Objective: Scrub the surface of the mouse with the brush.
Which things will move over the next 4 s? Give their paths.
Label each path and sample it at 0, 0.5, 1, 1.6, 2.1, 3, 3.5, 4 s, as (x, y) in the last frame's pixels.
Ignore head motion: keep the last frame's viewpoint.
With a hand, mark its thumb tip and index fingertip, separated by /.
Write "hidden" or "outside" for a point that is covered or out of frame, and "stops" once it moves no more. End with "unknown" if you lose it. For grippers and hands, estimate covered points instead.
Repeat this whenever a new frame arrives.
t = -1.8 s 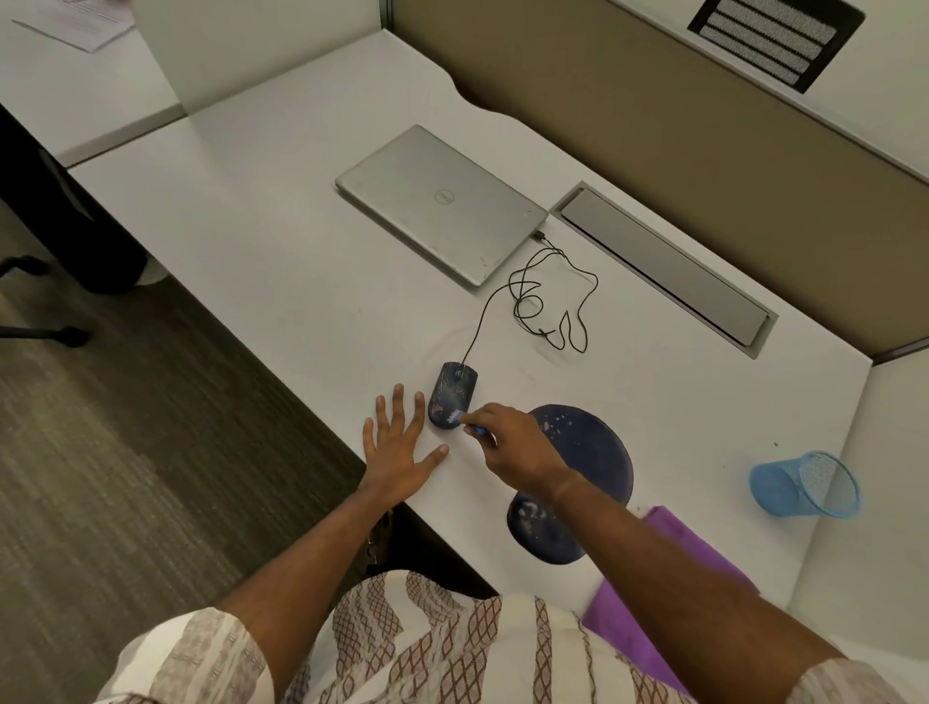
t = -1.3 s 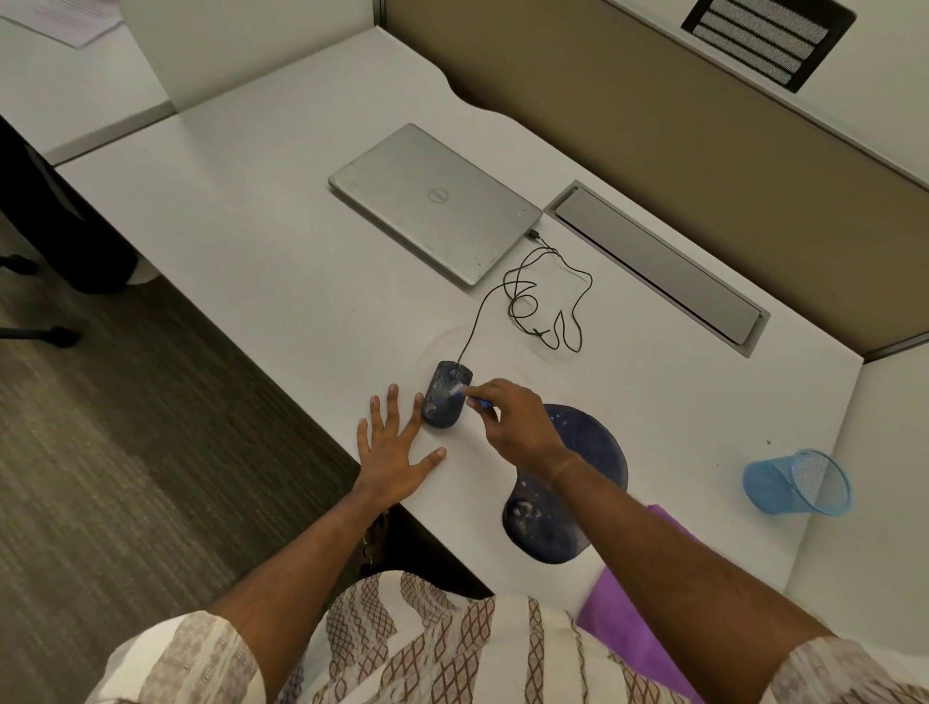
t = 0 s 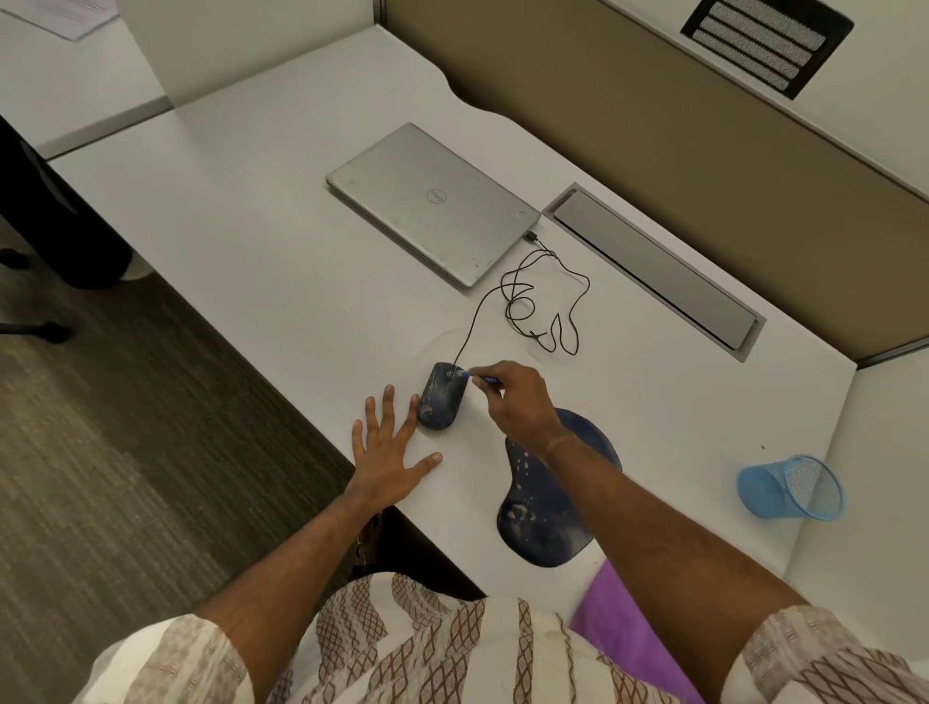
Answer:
small blue brush: (479, 377) (481, 388) (480, 382) (475, 390) (471, 399) (448, 430) (464, 445) (568, 469)
right hand: (477, 379)/(471, 372) (486, 390)/(481, 386) (484, 385)/(476, 379) (482, 393)/(473, 384) (480, 408)/(470, 396) (465, 445)/(448, 425) (479, 452)/(463, 432) (589, 474)/(584, 471)

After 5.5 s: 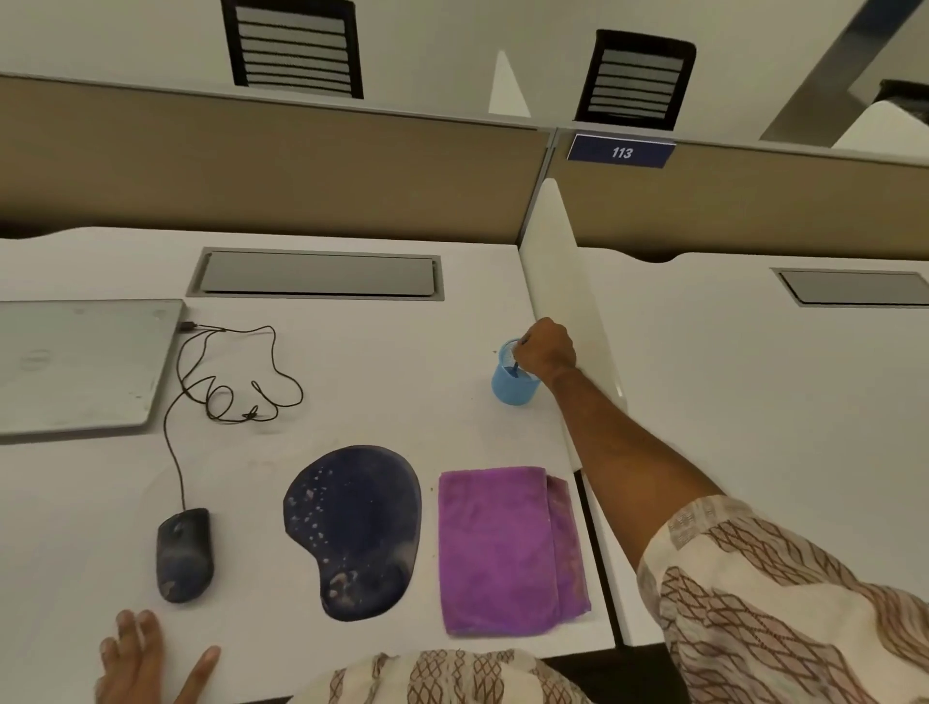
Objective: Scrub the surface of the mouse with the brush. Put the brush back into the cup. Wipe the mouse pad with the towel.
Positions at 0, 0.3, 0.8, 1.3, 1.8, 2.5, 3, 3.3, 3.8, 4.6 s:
purple towel: (511, 550) (511, 550) (511, 550) (511, 551) (511, 548) (510, 568) (504, 569) (500, 567) (482, 544) (366, 564)
left hand: (233, 635)/(177, 635) (214, 642)/(146, 617) (290, 580)/(288, 570) (458, 485)/(459, 461) (461, 472)/(458, 465) (450, 612)/(464, 604) (455, 629)/(464, 603) (343, 617)/(341, 600) (328, 617)/(311, 618) (313, 616)/(281, 573)
right hand: (523, 347)/(534, 340) (535, 331)/(538, 323) (513, 477)/(513, 449) (521, 485)/(524, 462) (526, 480)/(528, 473) (541, 612)/(539, 591) (497, 633)/(495, 569) (489, 628)/(483, 550) (496, 570)/(471, 519) (386, 584)/(341, 559)

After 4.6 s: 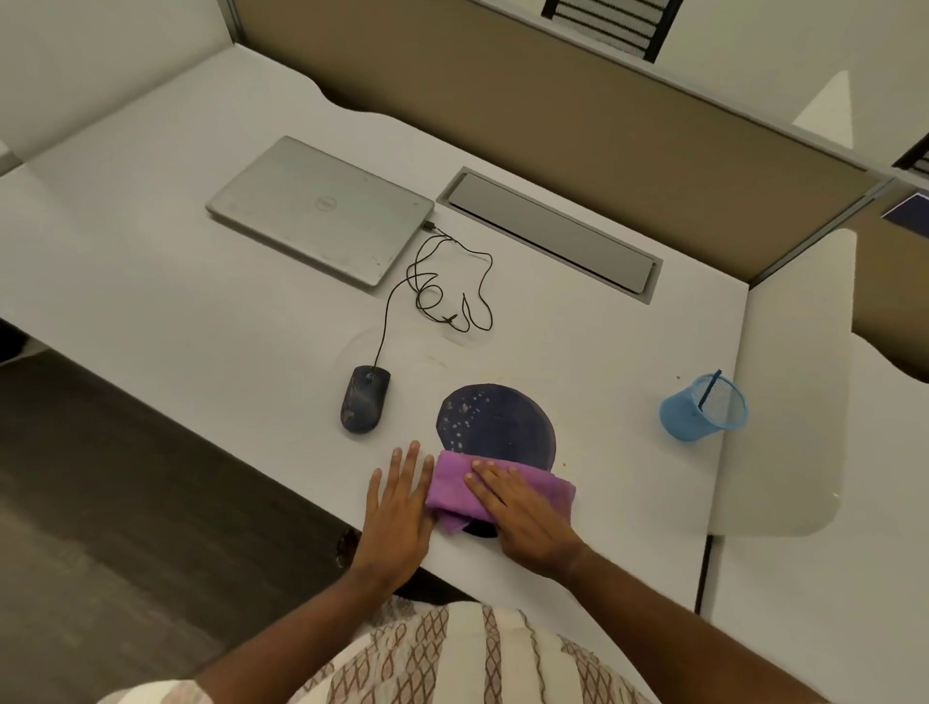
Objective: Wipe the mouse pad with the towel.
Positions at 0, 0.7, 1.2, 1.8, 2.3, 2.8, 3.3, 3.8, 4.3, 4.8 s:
purple towel: (496, 491) (485, 460) (483, 413) (488, 413) (488, 473) (498, 397) (492, 425) (484, 450) (497, 419) (508, 398)
right hand: (496, 517)/(473, 474) (492, 486)/(457, 445) (493, 433)/(457, 399) (487, 419)/(454, 391) (488, 496)/(452, 467) (495, 404)/(476, 373) (489, 438)/(461, 404) (469, 466)/(446, 431) (493, 435)/(470, 395) (499, 400)/(485, 372)

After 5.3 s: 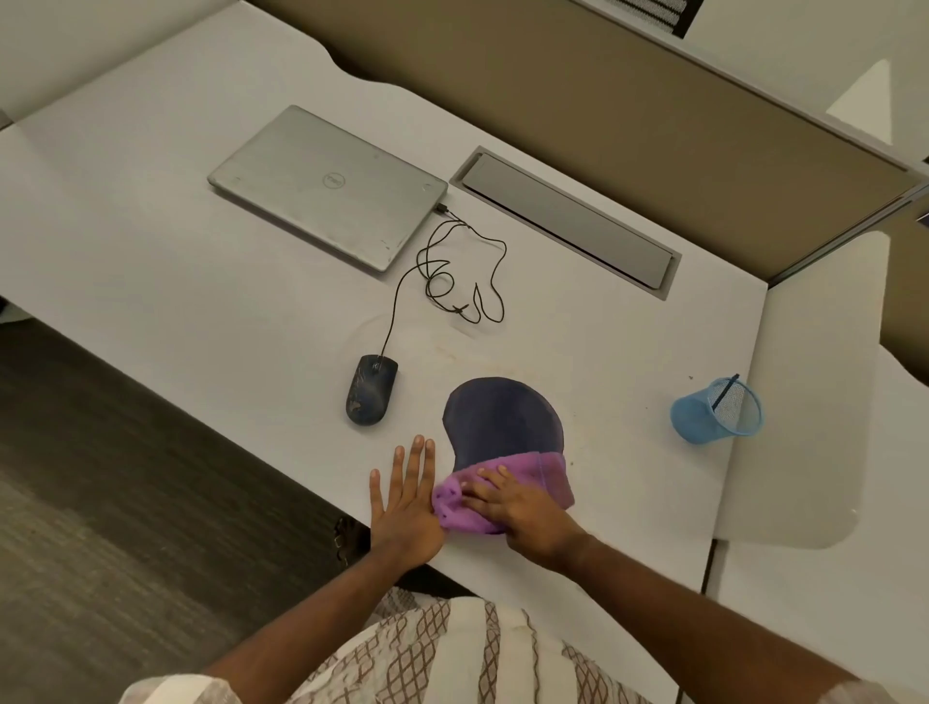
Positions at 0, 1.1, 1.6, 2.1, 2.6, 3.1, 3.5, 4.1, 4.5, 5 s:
purple towel: (501, 489) (518, 512) (494, 503) (492, 491) (505, 428) (487, 443) (489, 393) (526, 394) (535, 412) (575, 525)
left hand: (454, 502)/(423, 443) (446, 497)/(423, 442) (453, 502)/(425, 444) (458, 500)/(424, 443) (449, 497)/(424, 443) (446, 497)/(423, 445) (445, 494)/(425, 443) (476, 457)/(476, 389) (467, 470)/(470, 388) (467, 468)/(470, 387)
right hand: (500, 515)/(459, 489) (518, 532)/(477, 519) (504, 519)/(469, 497) (473, 515)/(452, 479) (505, 439)/(477, 403) (478, 472)/(446, 430) (480, 400)/(456, 365) (545, 411)/(522, 367) (530, 426)/(509, 387) (564, 539)/(531, 503)

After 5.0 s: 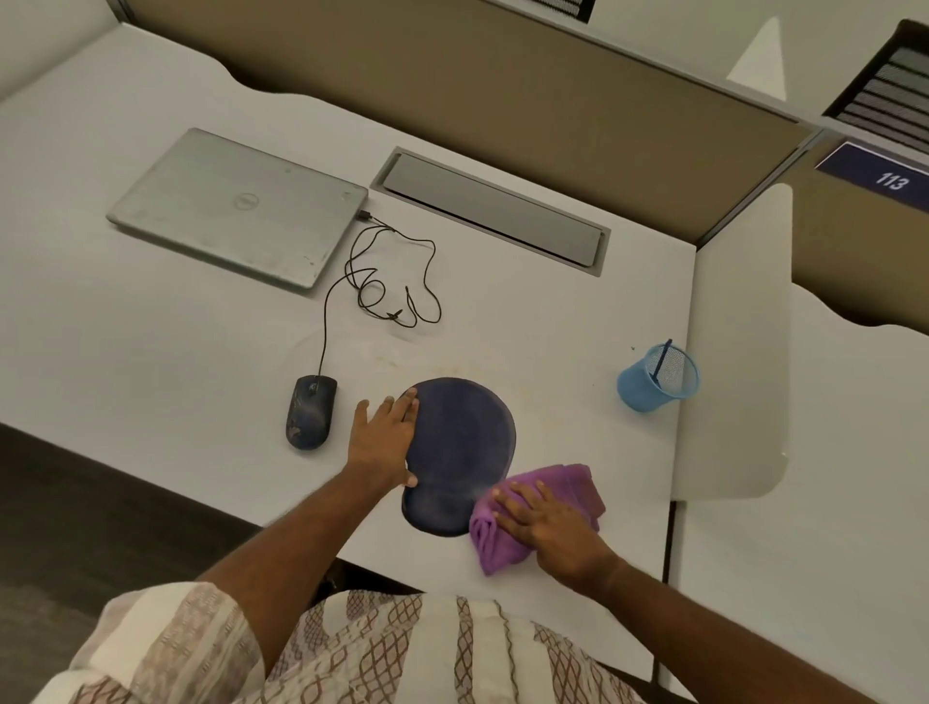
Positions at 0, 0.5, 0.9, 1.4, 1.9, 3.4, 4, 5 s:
purple towel: (534, 512) (493, 481) (522, 500) (531, 464) (535, 443) (463, 434) (448, 499) (510, 537)
left hand: (421, 474)/(413, 393) (420, 477)/(412, 394) (427, 476)/(415, 395) (426, 500)/(412, 396) (428, 500)/(413, 397) (417, 515)/(411, 396) (404, 495)/(410, 396) (408, 508)/(409, 396)
right hand: (526, 528)/(488, 499) (483, 499)/(452, 471) (510, 522)/(480, 483) (507, 472)/(504, 437) (511, 457)/(504, 422) (443, 452)/(430, 417) (440, 526)/(406, 501) (502, 570)/(466, 541)

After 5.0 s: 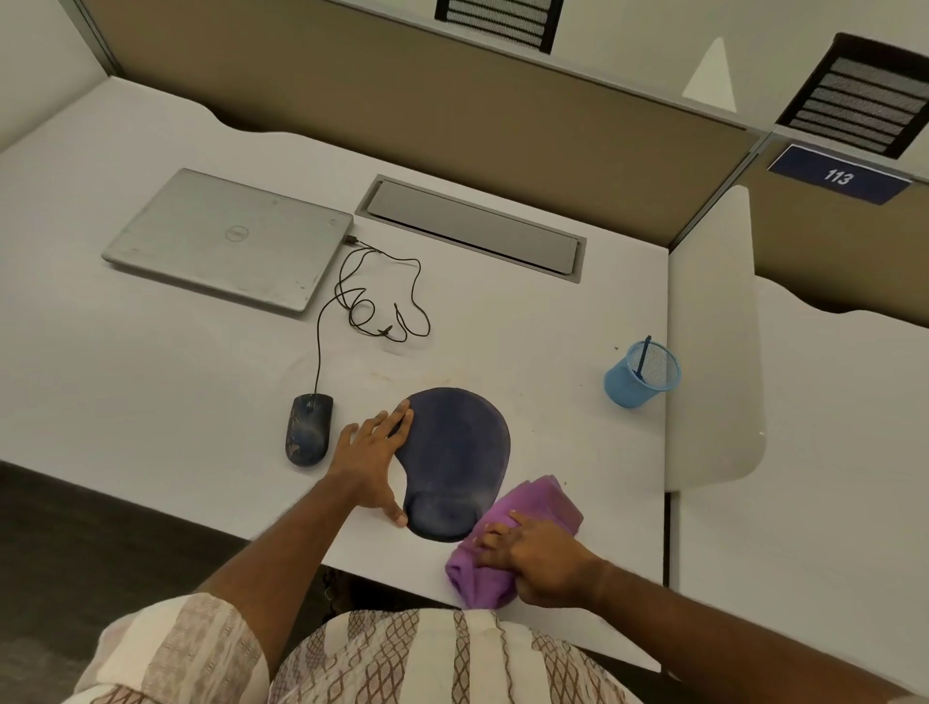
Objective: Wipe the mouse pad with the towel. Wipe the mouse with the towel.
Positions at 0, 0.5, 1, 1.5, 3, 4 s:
purple towel: (511, 537) (457, 497) (505, 527) (502, 460) (470, 424) (368, 395)
left hand: (410, 516)/(404, 408) (407, 505)/(404, 408) (411, 514)/(404, 405) (411, 517)/(405, 406) (411, 516)/(406, 410) (335, 449)/(271, 438)
right hand: (505, 570)/(468, 545) (442, 513)/(428, 484) (486, 535)/(475, 504) (502, 472)/(496, 448) (455, 436)/(443, 407) (400, 405)/(369, 371)

